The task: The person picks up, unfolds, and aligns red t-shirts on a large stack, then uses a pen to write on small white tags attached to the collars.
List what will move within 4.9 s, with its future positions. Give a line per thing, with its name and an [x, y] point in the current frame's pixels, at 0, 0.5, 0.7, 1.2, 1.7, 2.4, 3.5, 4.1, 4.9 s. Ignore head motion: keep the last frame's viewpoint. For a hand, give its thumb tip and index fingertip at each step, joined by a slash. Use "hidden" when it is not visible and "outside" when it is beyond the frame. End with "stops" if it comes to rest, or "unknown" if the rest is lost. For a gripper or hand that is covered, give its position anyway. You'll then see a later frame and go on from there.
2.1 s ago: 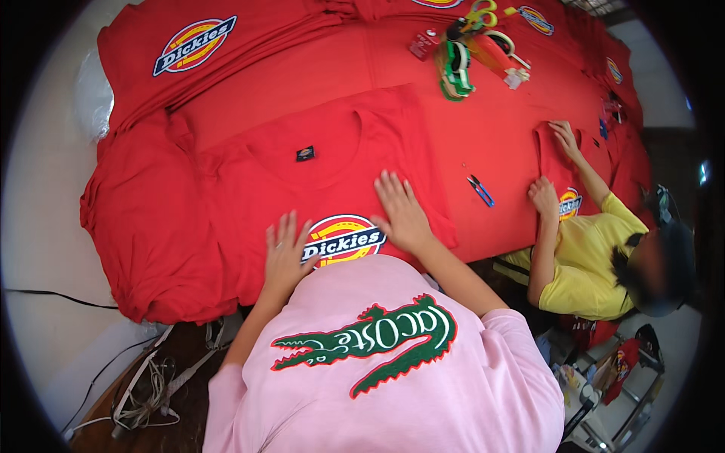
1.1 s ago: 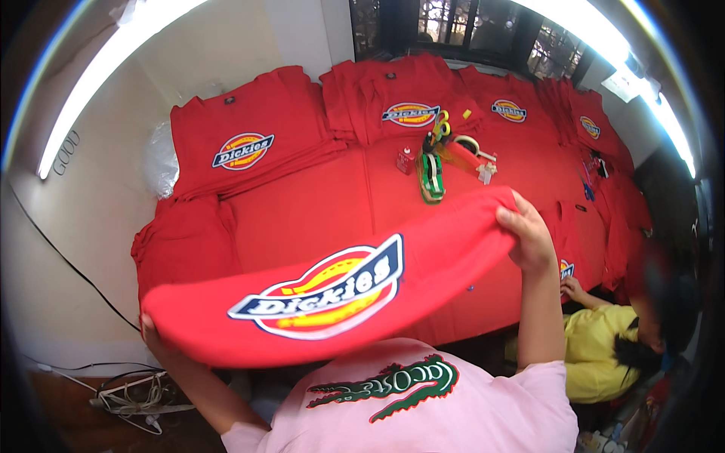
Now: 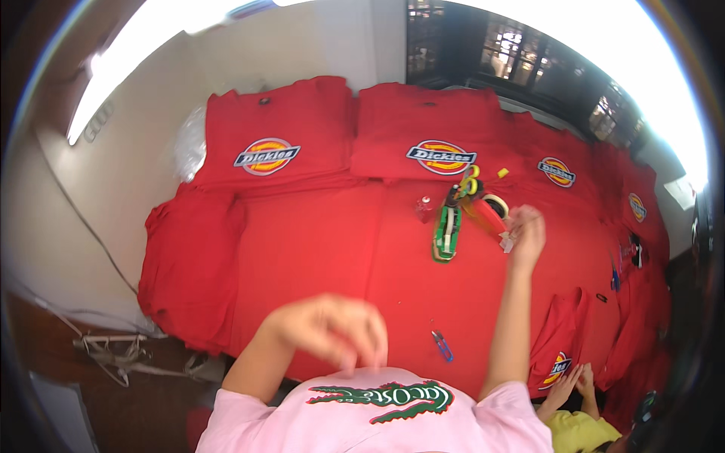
stack of inside-out red t-shirts: [193, 266] [193, 266] [193, 266] [193, 266] [179, 285] [148, 307] [235, 335] [288, 372] [288, 337]
left hand: [351, 365]/[374, 357] outside outside [100, 418]/[104, 413] [129, 435]/[135, 433] [194, 331]/[202, 325] [246, 340]/[236, 317] [252, 336]/[238, 321] [288, 298]/[275, 267]
right hand: [528, 210]/[523, 209] [325, 340]/[324, 340] [305, 319]/[308, 320] [218, 298]/[225, 275] [227, 258]/[231, 258] [191, 252]/[197, 247] [324, 351]/[331, 341] [421, 389]/[418, 388] [364, 312]/[380, 264]

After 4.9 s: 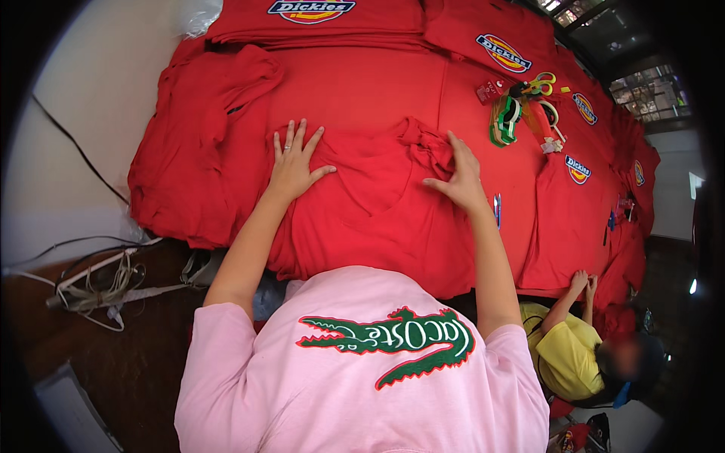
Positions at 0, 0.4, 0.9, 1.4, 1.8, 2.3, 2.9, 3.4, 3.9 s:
stack of inside-out red t-shirts: [368, 204] [368, 199] [369, 199] [375, 197] [376, 205] [367, 209] [369, 272] [349, 167] [353, 159]
left hand: [334, 165]/[320, 127] [345, 172]/[343, 120] [344, 171]/[348, 136] [316, 153]/[302, 132] [260, 267]/[276, 261] [285, 258]/[299, 242] [155, 252]/[179, 210] [292, 209]/[276, 178] [404, 231]/[426, 212]
right hand: [429, 182]/[454, 133] [429, 170]/[424, 133] [424, 205]/[413, 175] [452, 174]/[479, 154] [460, 266]/[472, 258] [448, 273]/[441, 257] [556, 296]/[543, 291] [430, 240]/[437, 228] [490, 186]/[487, 185]

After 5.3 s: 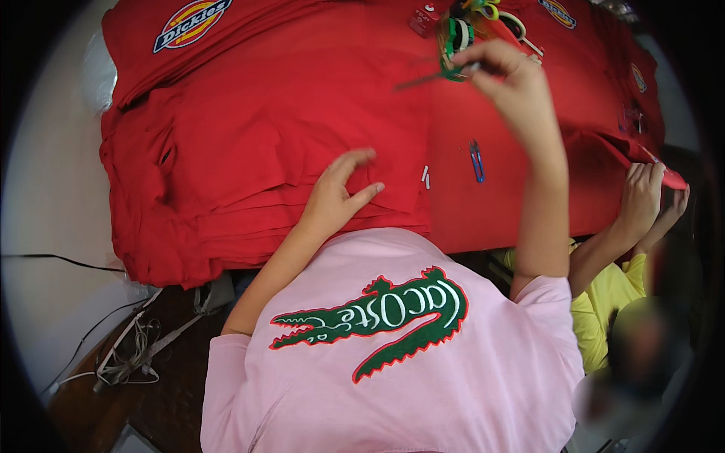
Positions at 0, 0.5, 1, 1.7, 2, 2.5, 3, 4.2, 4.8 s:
green pen: [439, 76] [430, 164] [530, 178] [471, 155] [430, 139] [370, 142] [384, 135] [394, 118] [353, 113]
green pen cap: [404, 85] [407, 166] [465, 188] [444, 151] stops
left hand: [379, 184]/[375, 163] [403, 166]/[395, 156] [473, 198]/[459, 212] [403, 157]/[393, 157] [356, 142]/[364, 144] [345, 143]/[355, 141] [346, 144]/[356, 140] [327, 159]/[322, 134] [322, 117]/[331, 112]
right hand: [471, 72]/[460, 60] [449, 167]/[442, 156] [533, 172]/[522, 170] [477, 146]/[461, 150] [421, 135]/[415, 132] [358, 143]/[362, 139] [367, 135]/[369, 134] [379, 117]/[371, 107] [336, 116]/[337, 111]

